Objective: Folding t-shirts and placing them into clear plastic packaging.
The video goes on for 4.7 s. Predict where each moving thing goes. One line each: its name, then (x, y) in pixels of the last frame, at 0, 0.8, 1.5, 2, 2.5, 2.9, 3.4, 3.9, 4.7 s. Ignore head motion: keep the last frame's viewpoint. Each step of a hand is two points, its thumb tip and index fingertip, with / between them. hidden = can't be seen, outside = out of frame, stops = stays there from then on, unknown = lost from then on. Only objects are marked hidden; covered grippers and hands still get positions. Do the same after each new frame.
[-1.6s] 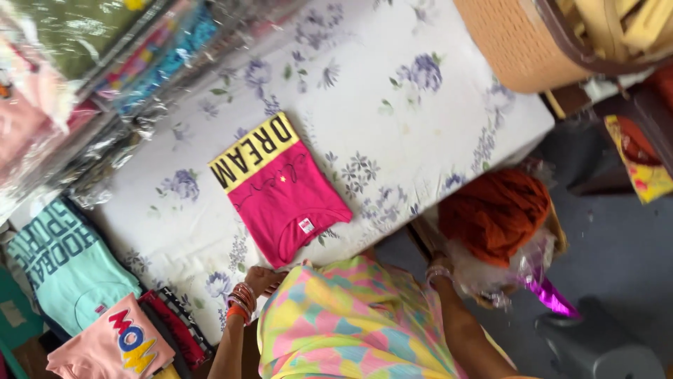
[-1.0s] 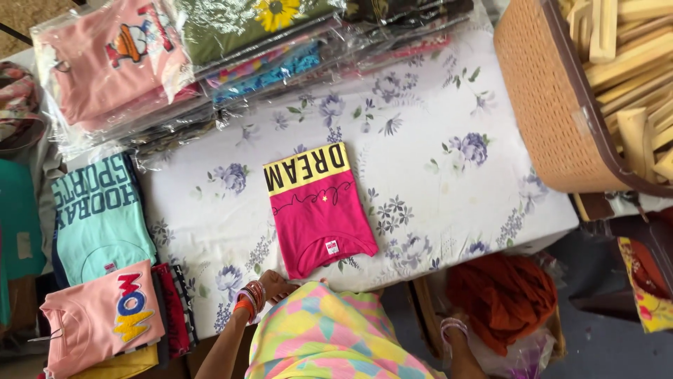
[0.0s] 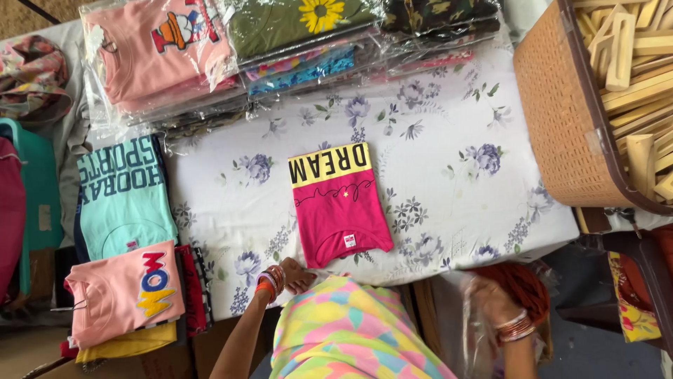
magenta DREAM t-shirt: (340, 203) (340, 203) (340, 203) (333, 199) (334, 194) (330, 188) (327, 175) (380, 186) (429, 198)
clear plastic bag: (468, 321) (317, 253) (253, 204) (244, 199) (244, 199) (244, 199) (244, 199) (251, 192) (275, 193)
left hand: (305, 277)/(303, 281) (240, 245)/(269, 217) (223, 263)/(223, 260) (289, 243)/(283, 243) (314, 232)/(300, 230) (324, 225)/(309, 216) (334, 219)/(328, 206) (293, 221)/(312, 197) (323, 219)/(324, 203)
right hand: (470, 289)/(465, 293) (274, 320)/(274, 320) (310, 256)/(291, 247) (364, 209)/(362, 196) (354, 215)/(368, 201) (344, 217)/(355, 188) (328, 220)/(333, 191) (402, 205)/(396, 184) (446, 218)/(448, 195)

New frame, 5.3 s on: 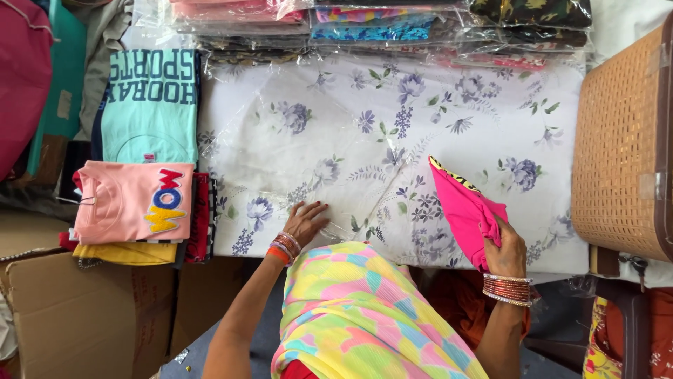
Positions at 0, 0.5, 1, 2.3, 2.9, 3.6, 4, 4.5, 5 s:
magenta DREAM t-shirt: (468, 211) (472, 212) (460, 209) (389, 183) (387, 200) (389, 199) (333, 175) (315, 168) (339, 169)
clear plastic bag: (310, 153) (255, 213) (282, 159) (288, 149) (291, 149) (302, 153) (300, 150) (318, 163) (324, 170)
left hand: (320, 231)/(329, 218) (187, 168)/(180, 175) (381, 137)/(365, 114) (336, 201)/(354, 189) (329, 175)/(338, 160) (351, 195)/(374, 173) (356, 199)/(374, 167) (376, 219)/(401, 193) (383, 218)/(409, 194)
right hand: (481, 227)/(490, 210) (485, 229)/(492, 211) (479, 234)/(487, 211) (412, 210)/(404, 186) (423, 228)/(405, 206) (419, 233)/(409, 224) (372, 204)/(361, 191) (357, 199)/(344, 179) (378, 171)/(370, 160)

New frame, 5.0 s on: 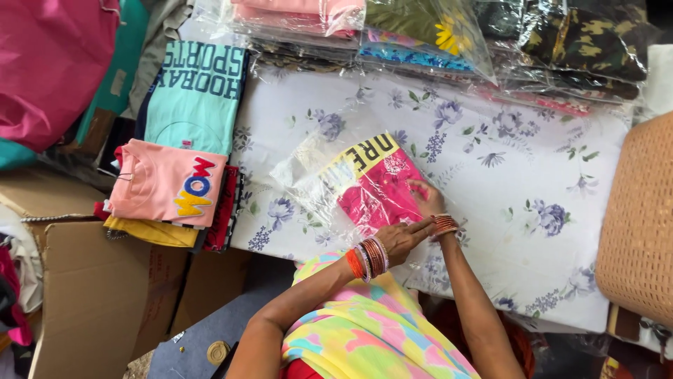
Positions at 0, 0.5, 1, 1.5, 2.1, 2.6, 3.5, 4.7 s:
magenta DREAM t-shirt: (370, 184) (354, 176) (364, 168) (355, 182) (363, 185) (355, 176) (361, 158) (369, 155)
clear plastic bag: (357, 184) (350, 184) (360, 181) (361, 185) (361, 185) (357, 181) (363, 172) (367, 165)
left hand: (406, 242)/(437, 223) (405, 247)/(438, 225) (408, 254)/(436, 234) (406, 257)/(436, 239) (413, 260)/(438, 246) (402, 256)/(412, 225) (314, 190)/(304, 182) (301, 187)/(302, 168)
right hand: (408, 194)/(402, 181) (385, 172)/(387, 172) (350, 211)/(356, 181) (361, 231)/(347, 209) (356, 222)/(361, 190) (362, 215)/(361, 186) (429, 200)/(436, 186) (434, 186)/(432, 177)

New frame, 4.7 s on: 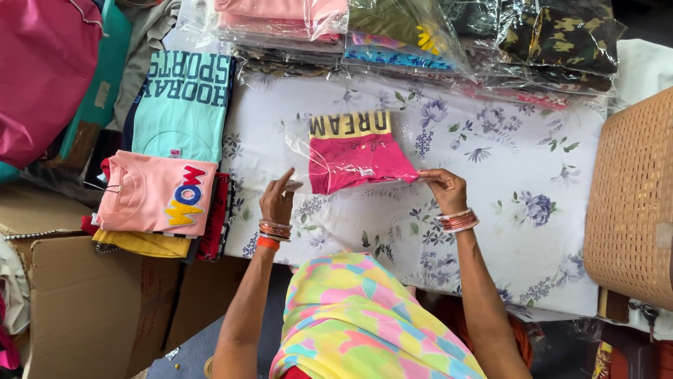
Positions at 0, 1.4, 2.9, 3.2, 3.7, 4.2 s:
magenta DREAM t-shirt: (357, 153) (367, 170) (371, 174) (423, 67) (448, 24) (445, 12)
clear plastic bag: (355, 163) (368, 171) (369, 176) (423, 67) (450, 16) (447, 5)
packaged olive sunflower t-shirt: (400, 23) outside outside outside hidden hidden
right hand: (423, 181)/(420, 172) (463, 36)/(478, 8) (420, 169)/(424, 159) (486, 76)/(509, 45) (499, 38)/(521, 24) (495, 25)/(512, 4)

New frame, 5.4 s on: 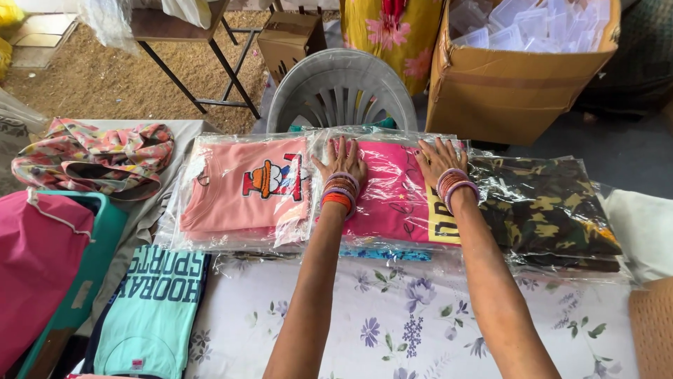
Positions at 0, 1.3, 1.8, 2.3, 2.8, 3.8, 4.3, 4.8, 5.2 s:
magenta DREAM t-shirt: (394, 192) (393, 191) (398, 191) (403, 189) (395, 191) (400, 188) (407, 187) (404, 187) (415, 188)
clear plastic bag: (394, 188) (393, 189) (399, 188) (404, 186) (395, 188) (402, 185) (408, 184) (406, 183) (415, 184)
packaged peach cartoon t-shirt: (248, 186) (248, 186) (248, 186) (248, 186) (248, 186) (248, 186) (248, 186) (254, 169) (255, 174)
left hand: (361, 160)/(353, 136) (361, 161)/(354, 136) (366, 162)/(359, 137) (373, 157)/(366, 135) (369, 207)/(361, 180) (301, 247)/(296, 210) (302, 229)/(308, 195) (311, 220)/(313, 192) (279, 194)/(285, 178)
right hand: (417, 154)/(421, 136) (425, 152)/(439, 138) (432, 157)/(452, 140) (434, 164)/(453, 146) (426, 168)/(443, 152) (311, 213)/(318, 169) (339, 190)/(333, 173) (333, 197)/(322, 194) (390, 147)/(388, 150)

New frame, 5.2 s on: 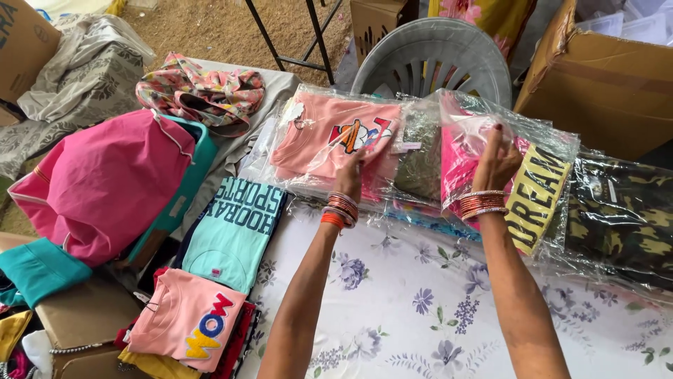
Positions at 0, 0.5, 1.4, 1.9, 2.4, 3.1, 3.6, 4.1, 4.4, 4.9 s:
magenta DREAM t-shirt: (503, 177) (488, 176) (491, 168) (489, 172) (477, 159) stops
clear plastic bag: (503, 174) (490, 172) (491, 164) (489, 168) (477, 156) stops
packaged peach cartoon t-shirt: (336, 139) (328, 124) (349, 143) (347, 139) (347, 129) stops
mint HOORAY SPORTS t-shirt: (233, 234) (233, 234) (233, 234) (233, 234) (233, 234) (233, 234) (233, 234) (233, 234) (234, 223) (200, 226)
left hand: (358, 161)/(365, 147) (334, 147)/(336, 134) (375, 184)/(395, 165) (388, 181)/(402, 163) (407, 205)/(403, 169) (322, 354)/(324, 326) (310, 308)/(309, 287) (304, 312)/(301, 289) stops
right hand: (487, 130)/(482, 133) (379, 183)/(380, 161) (541, 218)/(506, 198) (525, 219)/(502, 196) (503, 238)/(500, 209) (402, 377)/(401, 356) (371, 312)/(365, 300) (264, 196)/(258, 186) (256, 186)/(260, 171) (236, 202)/(236, 192)

